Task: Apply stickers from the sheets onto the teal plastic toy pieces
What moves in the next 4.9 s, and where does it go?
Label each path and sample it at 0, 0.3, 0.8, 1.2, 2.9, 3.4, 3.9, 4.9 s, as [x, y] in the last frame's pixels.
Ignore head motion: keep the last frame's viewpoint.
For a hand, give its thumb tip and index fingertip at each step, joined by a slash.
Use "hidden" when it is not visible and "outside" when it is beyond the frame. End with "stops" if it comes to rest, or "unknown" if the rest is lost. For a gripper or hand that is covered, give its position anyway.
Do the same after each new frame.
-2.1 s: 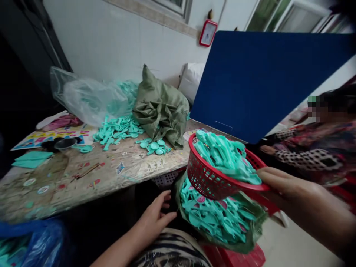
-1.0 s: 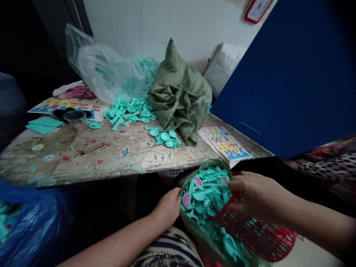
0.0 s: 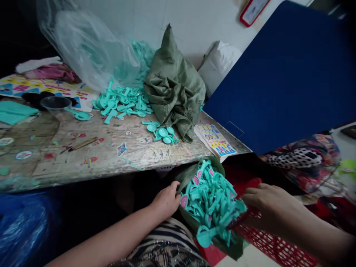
red plastic basket: [270, 230] [262, 219] [270, 218] [271, 204] hidden [149, 127] [141, 122] [125, 131]
batch of teal plastic toy pieces: [224, 219] [219, 206] [226, 206] hidden hidden hidden hidden hidden
left hand: [179, 195]/[180, 185] [189, 203]/[188, 190] [203, 227]/[209, 213] [203, 220]/[202, 220] unknown
right hand: [241, 211]/[250, 210] [234, 206]/[241, 202] [249, 208]/[261, 208] [264, 201]/[279, 204] unknown

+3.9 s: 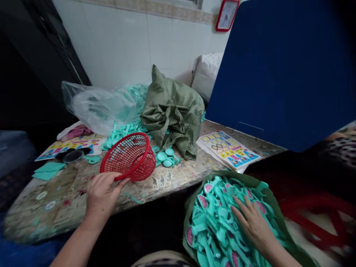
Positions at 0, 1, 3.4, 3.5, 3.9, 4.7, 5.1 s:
red plastic basket: [130, 158] [116, 171] hidden hidden hidden hidden hidden
stack of colorful sticker sheets with yellow backing: [72, 146] [72, 146] [72, 146] [84, 146] stops
left hand: [127, 179]/[122, 176] [112, 193]/[106, 190] [49, 156]/[46, 156] [54, 153]/[53, 155] [63, 149]/[65, 153] [61, 150]/[60, 154] [60, 149]/[59, 153]
right hand: [235, 212]/[231, 199] [211, 228]/[217, 204] [100, 140]/[105, 146] [99, 144]/[103, 149] unknown

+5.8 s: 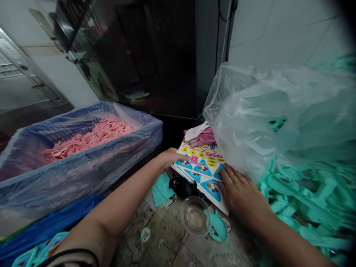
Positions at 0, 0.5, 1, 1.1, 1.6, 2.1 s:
stack of colorful sticker sheets with yellow backing: [201, 165] [206, 153] [222, 140] [222, 142] [221, 141] [213, 150]
left hand: [192, 160]/[187, 160] [201, 145]/[197, 144] [200, 130]/[205, 140] [196, 148]/[193, 149] [196, 166]/[192, 163] [196, 129]/[206, 138]
right hand: [222, 182]/[221, 170] [214, 172]/[215, 162] [236, 149]/[232, 150] stops

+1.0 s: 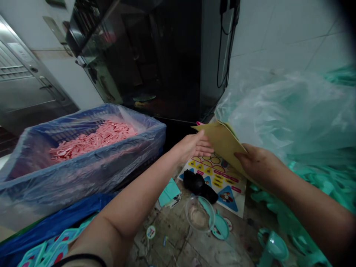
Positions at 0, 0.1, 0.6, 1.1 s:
stack of colorful sticker sheets with yellow backing: [224, 145] [224, 146] [223, 145] [215, 153]
left hand: [204, 134]/[208, 144] [200, 151]/[197, 152] [199, 168]/[195, 166] [201, 133]/[209, 142]

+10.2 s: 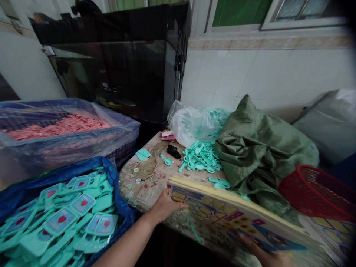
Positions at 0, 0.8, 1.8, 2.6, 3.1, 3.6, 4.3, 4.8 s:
stack of colorful sticker sheets with yellow backing: [234, 218] [233, 211] [200, 221] [186, 205] [178, 203] [181, 205] [189, 205] [190, 206]
right hand: [243, 230]/[244, 219] [241, 223]/[239, 213] [222, 224]/[217, 225] [197, 219]/[199, 197] [182, 220]/[190, 202] unknown

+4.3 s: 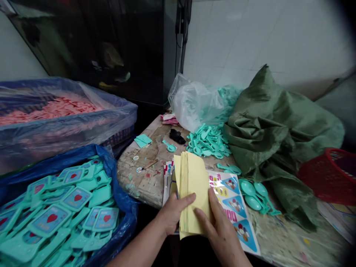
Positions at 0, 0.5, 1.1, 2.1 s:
stack of colorful sticker sheets with yellow backing: [197, 197] [198, 198] [206, 201] [203, 197]
right hand: [198, 210]/[208, 191] [219, 202]/[211, 194] [247, 208]/[252, 197] [239, 199]/[222, 194]

